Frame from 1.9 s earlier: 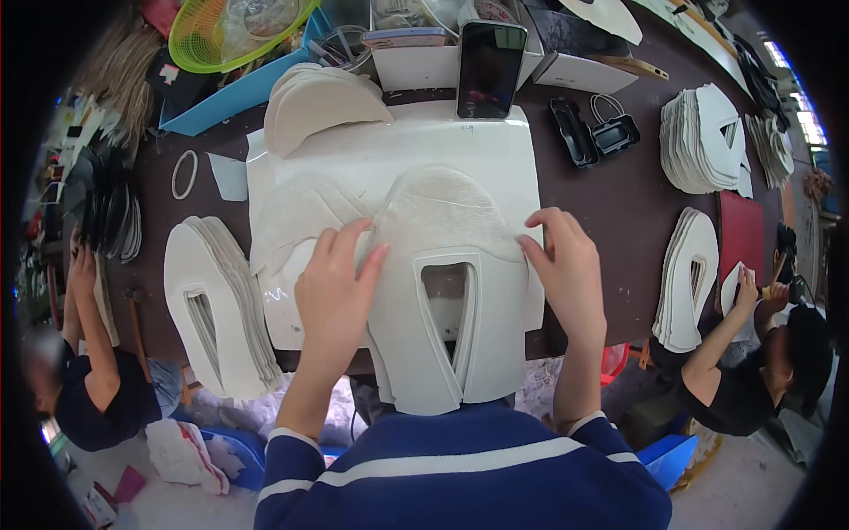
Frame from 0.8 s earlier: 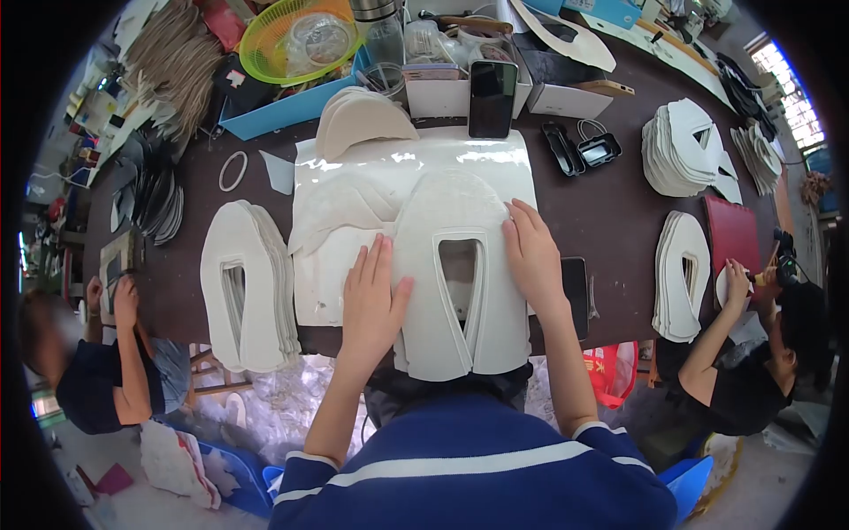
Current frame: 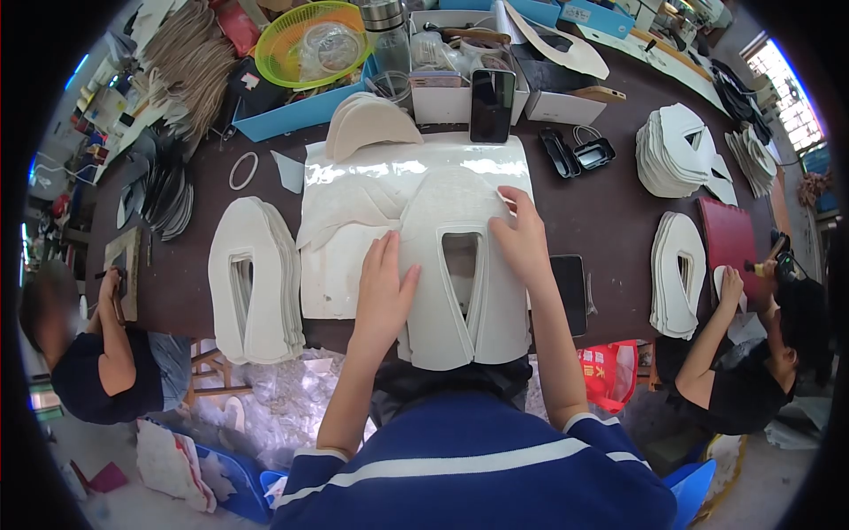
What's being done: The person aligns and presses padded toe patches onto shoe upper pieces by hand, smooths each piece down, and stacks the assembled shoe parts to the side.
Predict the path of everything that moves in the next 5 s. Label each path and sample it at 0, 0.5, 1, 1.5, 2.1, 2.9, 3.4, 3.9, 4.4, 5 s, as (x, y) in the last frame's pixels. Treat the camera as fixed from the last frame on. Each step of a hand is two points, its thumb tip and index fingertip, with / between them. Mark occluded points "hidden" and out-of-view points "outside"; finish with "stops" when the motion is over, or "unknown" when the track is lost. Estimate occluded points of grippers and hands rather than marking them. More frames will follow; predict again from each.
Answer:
white shoe upper with toe patch: (462, 225) (461, 224) (460, 231) (242, 245) stops
crescent toe patch: (346, 200) (346, 200) (346, 200) (346, 200) (353, 202) (471, 226) (459, 213) (454, 197) stops
left hand: (414, 268)/(392, 234) (414, 268)/(392, 234) (418, 243)/(398, 207) (208, 227)/(208, 209) (314, 220)/(303, 210) (426, 227)/(441, 191) (421, 233)/(410, 193) (417, 212)/(421, 200) (413, 222)/(411, 208) (412, 266)/(392, 222)
right hand: (497, 221)/(498, 193) (490, 210)/(489, 182) (497, 199)/(495, 178) (553, 216)/(538, 203) (557, 220)/(542, 209) (494, 252)/(487, 243) (498, 223)/(501, 220) (493, 207)/(490, 201) (499, 215)/(501, 207) (499, 207)/(497, 183)

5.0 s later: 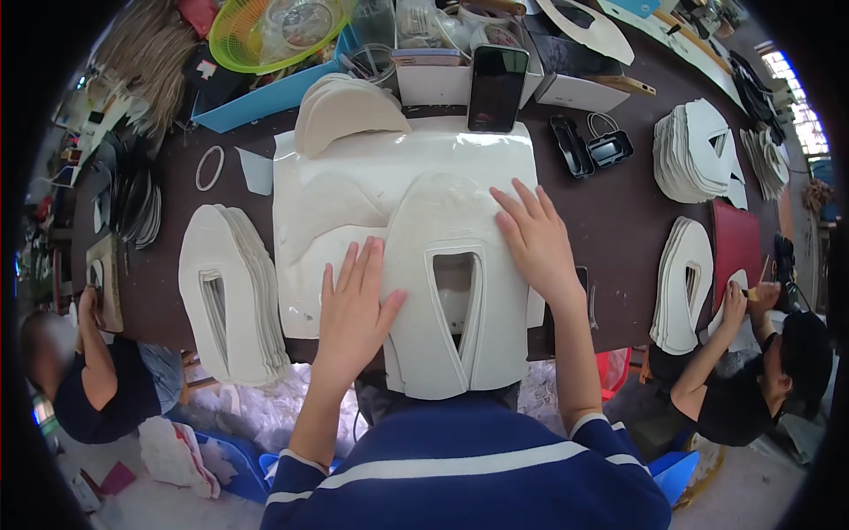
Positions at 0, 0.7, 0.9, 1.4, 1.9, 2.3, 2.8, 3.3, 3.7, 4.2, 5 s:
white slotted shoe upper: (454, 246) (454, 246) (454, 246) (454, 246) (455, 253) (246, 340) (212, 255) stops
crescent toe patch: (448, 208) (448, 208) (448, 208) (448, 208) (461, 214) (208, 268) (209, 224) stops
crescent toe patch: (332, 201) (332, 201) (332, 201) (332, 201) (332, 201) (332, 201) (332, 201) (332, 201) (336, 203) (455, 297) (454, 203)
left hand: (399, 291)/(374, 239) (416, 265)/(388, 223) (417, 259)/(391, 214) (419, 259)/(388, 211) (418, 248)/(403, 219) (144, 322)/(140, 282) (180, 246)/(172, 231) (308, 220)/(296, 189) (302, 216)/(295, 196) (421, 298)/(423, 271) (413, 219)/(411, 203)
right hand: (501, 219)/(499, 187) (522, 270)/(528, 241) (525, 273)/(530, 243) (529, 287)/(531, 259) (535, 292)/(537, 266) (560, 277)/(558, 255) (549, 278)/(545, 256) (559, 278)/(556, 256) (556, 278)/(549, 257) (489, 315)/(482, 291) (506, 218)/(499, 208)

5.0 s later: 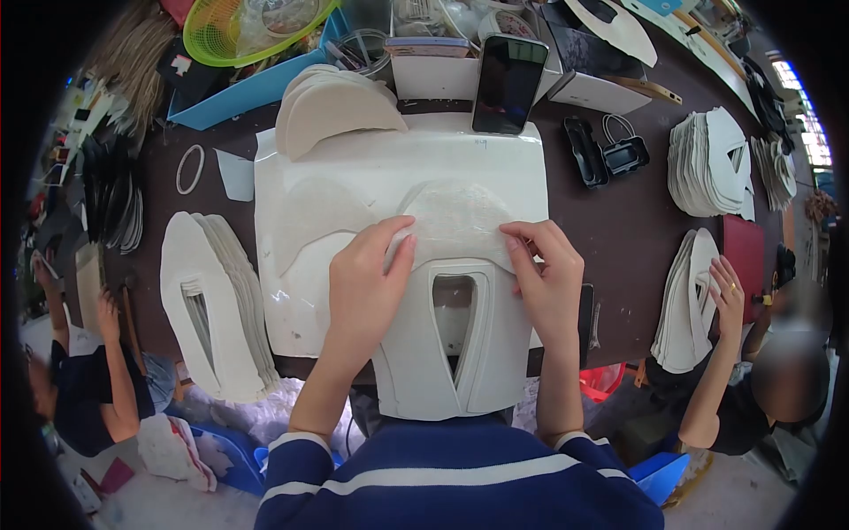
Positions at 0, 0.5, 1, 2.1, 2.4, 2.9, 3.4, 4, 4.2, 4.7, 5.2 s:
white slotted shoe upper: (454, 268) (454, 268) (454, 268) (454, 268) (456, 279) (467, 317) (472, 364) (474, 394) (461, 360) (200, 358) (184, 282)
crescent toe patch: (455, 223) (453, 221) (460, 224) (460, 224) (455, 227) (466, 260) (477, 310) (491, 342) (464, 298) (167, 305) (180, 250)
left hand: (408, 241)/(406, 221) (412, 240)/(407, 225) (438, 278)/(436, 231) (442, 278)/(436, 233) (433, 250)/(413, 206) (437, 271)/(435, 247) (465, 320)/(450, 306) (463, 369)/(447, 363) (400, 348)/(417, 325) (135, 379)/(137, 341) (157, 254)/(139, 245)
right hand: (514, 241)/(506, 229) (510, 235)/(505, 221) (497, 219)/(509, 158) (497, 227)/(504, 194) (488, 228)/(484, 202) (503, 241)/(491, 238) (506, 308)/(501, 296) (519, 341)/(511, 316) (516, 371)/(500, 351) (508, 345)/(483, 327) (553, 314)/(529, 300)

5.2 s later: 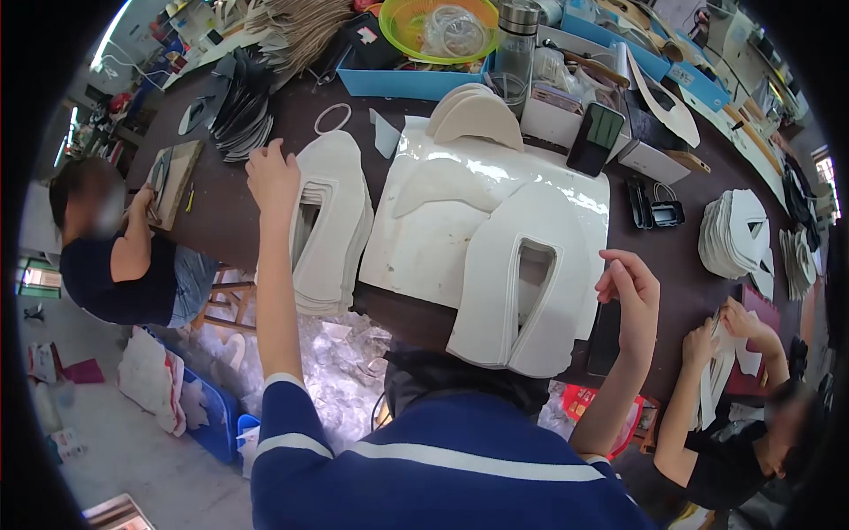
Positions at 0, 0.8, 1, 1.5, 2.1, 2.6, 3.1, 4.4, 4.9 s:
crescent toe patch: (444, 183) (444, 183) (444, 183) (459, 180) (457, 182) (462, 178) (441, 172) (534, 234) (544, 212)
left hand: (294, 155)/(280, 142) (421, 177)/(409, 154) (426, 185)/(415, 166) (426, 184)/(417, 165) (432, 195)/(427, 179) (443, 214)/(433, 205) (418, 184)/(407, 157) (514, 240)/(513, 234) (515, 219)/(509, 190)
right hand: (614, 262)/(599, 254) (614, 259)/(599, 252) (621, 264)/(607, 256) (618, 263)/(604, 255) (611, 259)/(598, 251) (475, 189)/(471, 161) (455, 181)/(453, 163) (565, 259)/(562, 251) (583, 248)/(579, 231)

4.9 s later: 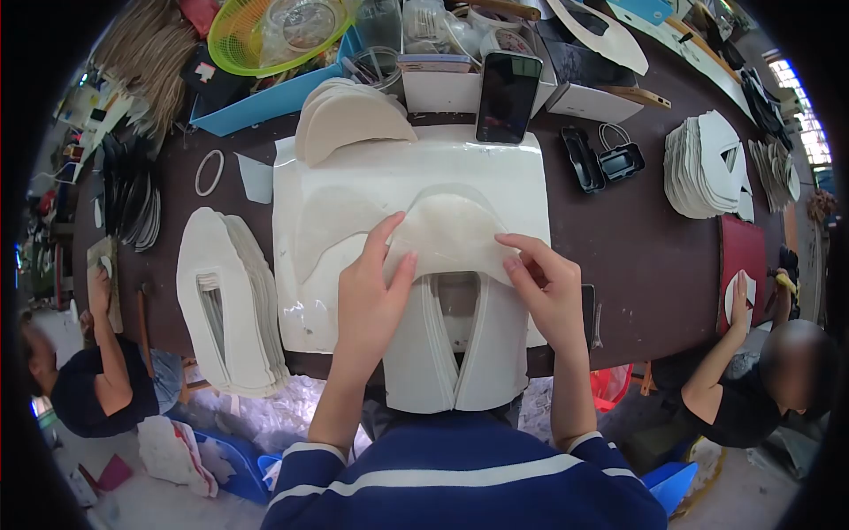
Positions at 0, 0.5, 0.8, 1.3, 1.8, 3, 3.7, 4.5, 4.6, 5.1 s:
white slotted shoe upper: (456, 277) (456, 277) (456, 277) (456, 277) (456, 277) (451, 293) (453, 305) (453, 319) stops
crescent toe patch: (448, 233) (451, 221) (451, 219) (454, 222) (454, 222) (443, 275) (442, 284) stops
left hand: (411, 256)/(396, 218) (411, 236)/(400, 201) (415, 234)/(400, 202) (429, 277)/(428, 231) (398, 302)/(370, 267) (407, 348)/(410, 314) (407, 358)/(412, 329) (408, 369)/(414, 336) (408, 367)/(413, 337) (412, 373)/(414, 339)
right hand: (511, 264)/(502, 242) (510, 251)/(500, 234) (506, 246)/(500, 230) (452, 246)/(449, 194) (536, 267)/(551, 225) (421, 335)/(420, 317) (426, 346)/(433, 339) (424, 360)/(439, 348) (425, 359)/(431, 345) (429, 345)/(434, 338)

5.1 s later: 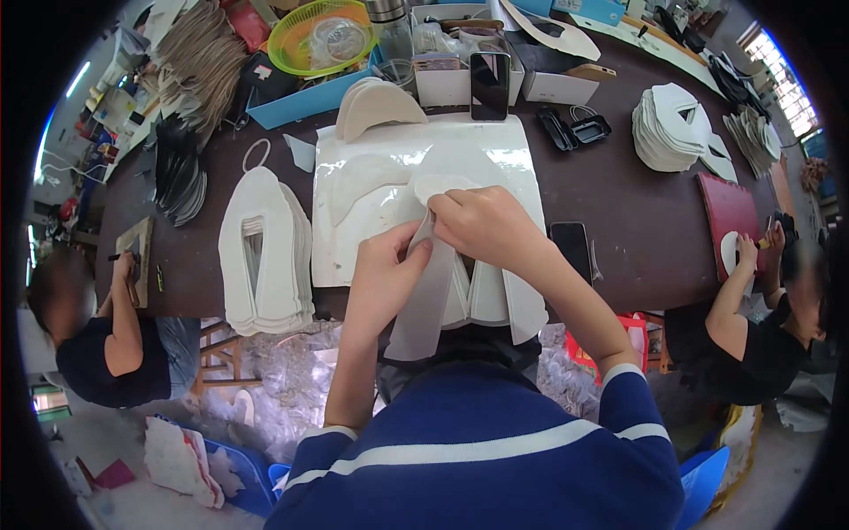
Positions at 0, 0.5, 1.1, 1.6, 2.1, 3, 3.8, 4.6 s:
white slotted shoe upper: (464, 242) (463, 249) (461, 241) (459, 240) (252, 204) (248, 214) stops
crescent toe patch: (450, 191) (451, 194) (451, 189) (452, 187) (560, 148) (544, 163) (555, 162) (573, 166)
left hand: (427, 243)/(429, 223) (425, 241)/(428, 225) (425, 244)/(428, 221) (425, 245)/(427, 222) (214, 229)/(219, 210) (219, 234)/(220, 226) (203, 201)/(183, 189) (268, 170)/(262, 153)
right hand: (440, 220)/(444, 212) (440, 236)/(451, 230) (439, 220)/(442, 211) (444, 215)/(446, 209) (617, 159)/(602, 151) (600, 159)/(586, 155) (607, 162)/(593, 158) (615, 172)/(606, 168)

